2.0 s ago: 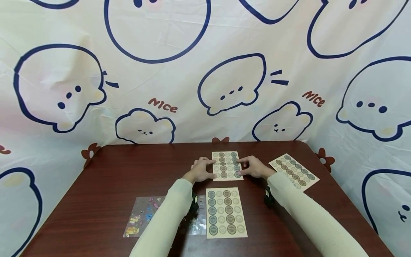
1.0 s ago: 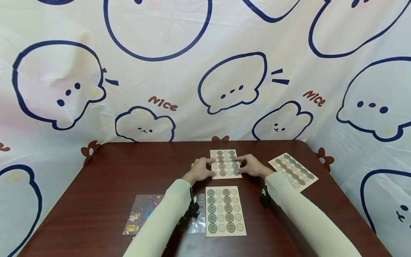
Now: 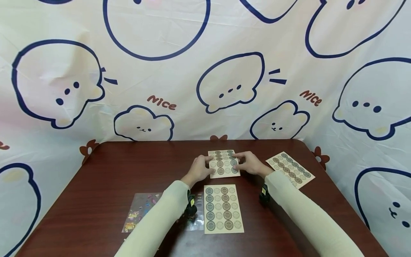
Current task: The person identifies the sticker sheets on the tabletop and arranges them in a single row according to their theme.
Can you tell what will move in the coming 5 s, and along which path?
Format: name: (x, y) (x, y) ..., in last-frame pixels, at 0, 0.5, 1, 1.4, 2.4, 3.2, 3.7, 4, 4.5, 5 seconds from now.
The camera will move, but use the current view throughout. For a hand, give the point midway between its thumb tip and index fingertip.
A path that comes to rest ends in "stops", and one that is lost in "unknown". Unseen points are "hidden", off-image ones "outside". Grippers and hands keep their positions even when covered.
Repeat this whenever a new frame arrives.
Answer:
cream sheet of round stickers: (223, 163) (224, 163) (224, 162) (225, 162) (231, 164) (237, 168) (241, 172) (244, 174) (249, 178) (252, 183)
left hand: (210, 163) (211, 162) (211, 161) (212, 161) (217, 162) (222, 166) (226, 170) (228, 172) (233, 178) (236, 182)
right hand: (229, 161) (229, 161) (229, 160) (231, 160) (237, 162) (243, 166) (247, 170) (250, 172) (256, 176) (259, 181)

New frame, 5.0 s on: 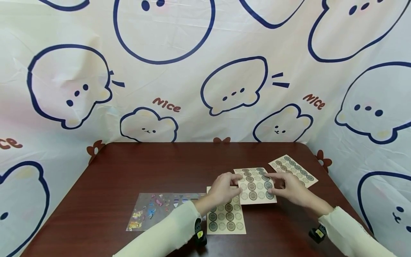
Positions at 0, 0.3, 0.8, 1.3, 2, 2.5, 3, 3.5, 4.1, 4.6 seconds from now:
cream sheet of round stickers: (255, 185) (257, 189) (259, 195) (262, 202) (261, 207) stops
left hand: (238, 184) (240, 186) (243, 194) (245, 200) (244, 207) (243, 208) (239, 214) stops
right hand: (262, 183) (262, 187) (265, 193) (267, 200) (266, 206) stops

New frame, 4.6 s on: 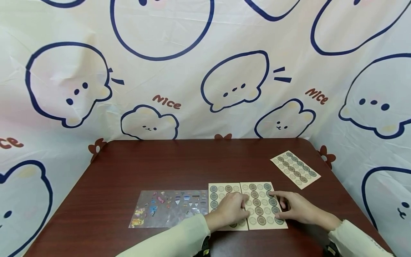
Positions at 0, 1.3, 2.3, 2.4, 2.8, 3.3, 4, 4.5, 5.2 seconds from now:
left hand: (241, 211) (245, 201) (247, 190) (246, 189) (245, 183) (247, 175) (247, 171) (243, 172) (239, 172)
right hand: (266, 204) (267, 201) (273, 182) (274, 180) (278, 174) (285, 169) (291, 164) (296, 166) (290, 165)

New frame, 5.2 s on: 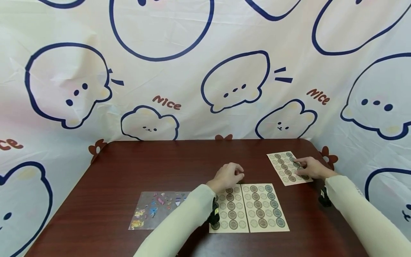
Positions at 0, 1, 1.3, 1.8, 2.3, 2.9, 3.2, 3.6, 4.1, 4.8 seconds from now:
cream sheet of round stickers: (289, 168) (267, 165) (260, 164) (252, 164) (246, 164) stops
left hand: (240, 173) (234, 170) (234, 170) (233, 169) (231, 166) stops
right hand: (292, 166) (267, 165) (261, 164) (253, 163) (248, 163) stops

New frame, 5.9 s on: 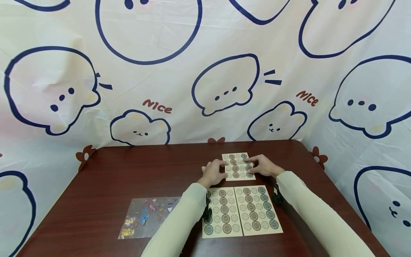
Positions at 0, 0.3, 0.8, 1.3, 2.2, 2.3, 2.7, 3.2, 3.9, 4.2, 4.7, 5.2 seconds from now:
cream sheet of round stickers: (238, 166) (238, 166) (238, 166) (238, 165) (238, 164) (239, 164) (240, 165) (243, 167) (248, 169) (252, 170) (257, 172) (263, 175)
left hand: (224, 169) (224, 169) (225, 169) (224, 165) (223, 163) (224, 163) (226, 164) (228, 167) (234, 169) (238, 170) (243, 172) (249, 174)
right hand: (242, 166) (242, 166) (242, 166) (241, 163) (242, 160) (243, 160) (245, 161) (250, 164) (255, 164) (259, 165) (264, 167) (269, 169)

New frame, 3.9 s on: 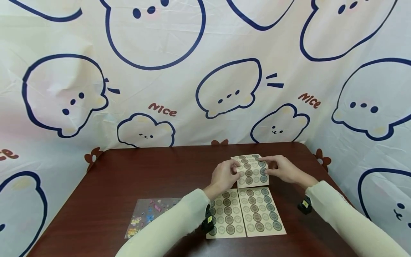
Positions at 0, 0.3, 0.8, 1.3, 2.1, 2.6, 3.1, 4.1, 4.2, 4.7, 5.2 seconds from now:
cream sheet of round stickers: (250, 170) (255, 171) (260, 173) (266, 177) (272, 181) (274, 183) (276, 187) (280, 190) (281, 190) (282, 194) (285, 195)
left hand: (237, 170) (241, 171) (246, 174) (252, 176) (257, 181) (259, 184) (260, 187) (265, 191) (265, 192) (267, 194) (268, 194)
right hand: (258, 166) (262, 167) (267, 169) (272, 170) (276, 174) (278, 175) (279, 178) (284, 182) (284, 182) (285, 186) (287, 186)

